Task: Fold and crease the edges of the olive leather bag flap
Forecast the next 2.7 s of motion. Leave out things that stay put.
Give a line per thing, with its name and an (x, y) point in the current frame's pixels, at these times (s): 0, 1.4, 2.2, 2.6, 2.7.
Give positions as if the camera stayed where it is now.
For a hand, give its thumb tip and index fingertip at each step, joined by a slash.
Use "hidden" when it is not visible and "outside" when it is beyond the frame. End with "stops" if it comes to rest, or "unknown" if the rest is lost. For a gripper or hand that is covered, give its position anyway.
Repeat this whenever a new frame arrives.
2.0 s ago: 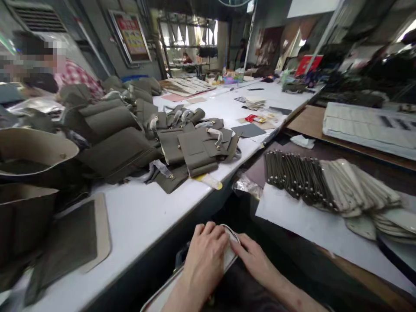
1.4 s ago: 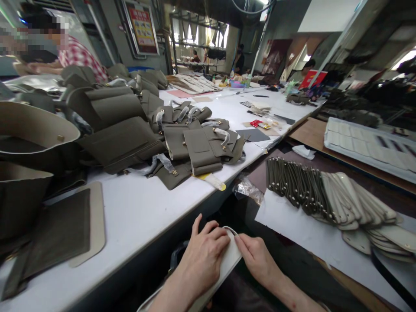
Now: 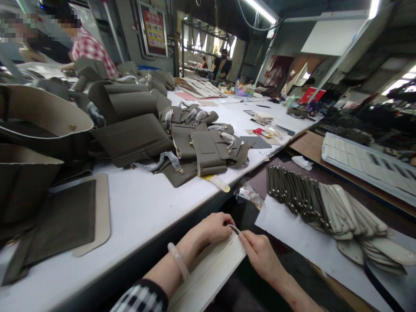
olive leather bag with cream panel: (209, 274) (213, 270) (217, 266) (215, 267) (213, 267)
right hand: (240, 235)/(243, 250) (241, 237)/(233, 239) (251, 227)/(232, 241) (239, 230)/(230, 241) (239, 230)/(229, 242)

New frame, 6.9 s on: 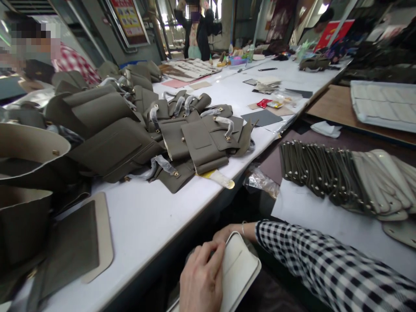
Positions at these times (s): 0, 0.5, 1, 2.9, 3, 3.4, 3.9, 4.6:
olive leather bag with cream panel: (229, 277) (232, 276) (207, 294) (213, 307) (212, 309) (214, 307) outside outside
left hand: (217, 259)/(226, 242) (220, 268)/(227, 245) (219, 276)/(227, 244) (167, 302)/(178, 299) (164, 302)/(177, 297) (172, 286)/(177, 279) unknown

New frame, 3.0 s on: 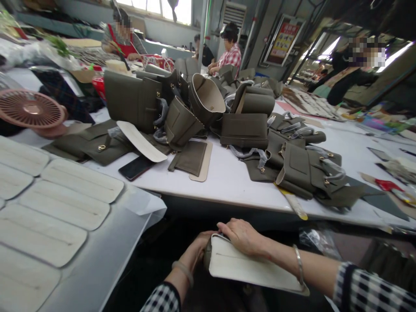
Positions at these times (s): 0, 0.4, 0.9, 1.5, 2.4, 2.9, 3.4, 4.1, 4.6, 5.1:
olive leather bag with cream panel: (252, 267) (252, 268) (256, 269) (258, 264) (259, 266) (244, 251) (241, 250) (258, 260) (256, 257) (261, 258)
right hand: (219, 225)/(222, 238) (218, 234)/(218, 245) (229, 240)/(215, 230) (275, 248)/(258, 240) unknown

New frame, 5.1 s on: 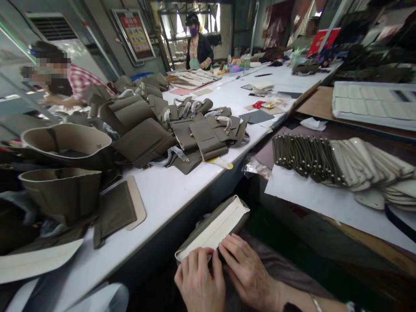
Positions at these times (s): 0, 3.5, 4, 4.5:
olive leather bag with cream panel: (212, 231) (224, 220) stops
yellow creasing tool with white-wrapped handle: (221, 162) hidden hidden (256, 213)
left hand: (213, 252)/(213, 253) (256, 184)/(258, 213) (254, 206)/(254, 211) (243, 212)/(253, 208)

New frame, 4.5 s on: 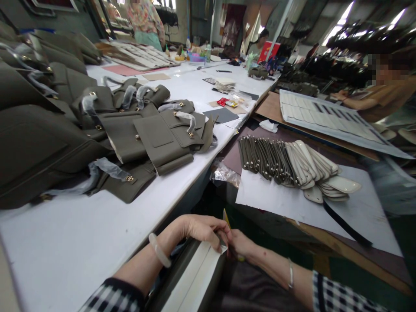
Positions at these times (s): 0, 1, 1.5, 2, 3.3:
olive leather bag with cream panel: (195, 276) (195, 274) (196, 274) (199, 273) (189, 303)
yellow creasing tool with white-wrapped handle: (231, 236) (246, 264) (243, 267) (237, 273) (225, 287)
left hand: (220, 261)/(231, 245) (223, 251)/(233, 226) (222, 250)/(232, 223) (222, 248)/(231, 218) (217, 245)/(217, 214)
right hand: (215, 236)/(217, 243) (234, 253)/(246, 271) (231, 254)/(244, 279) (228, 257)/(234, 284) (218, 267)/(219, 303)

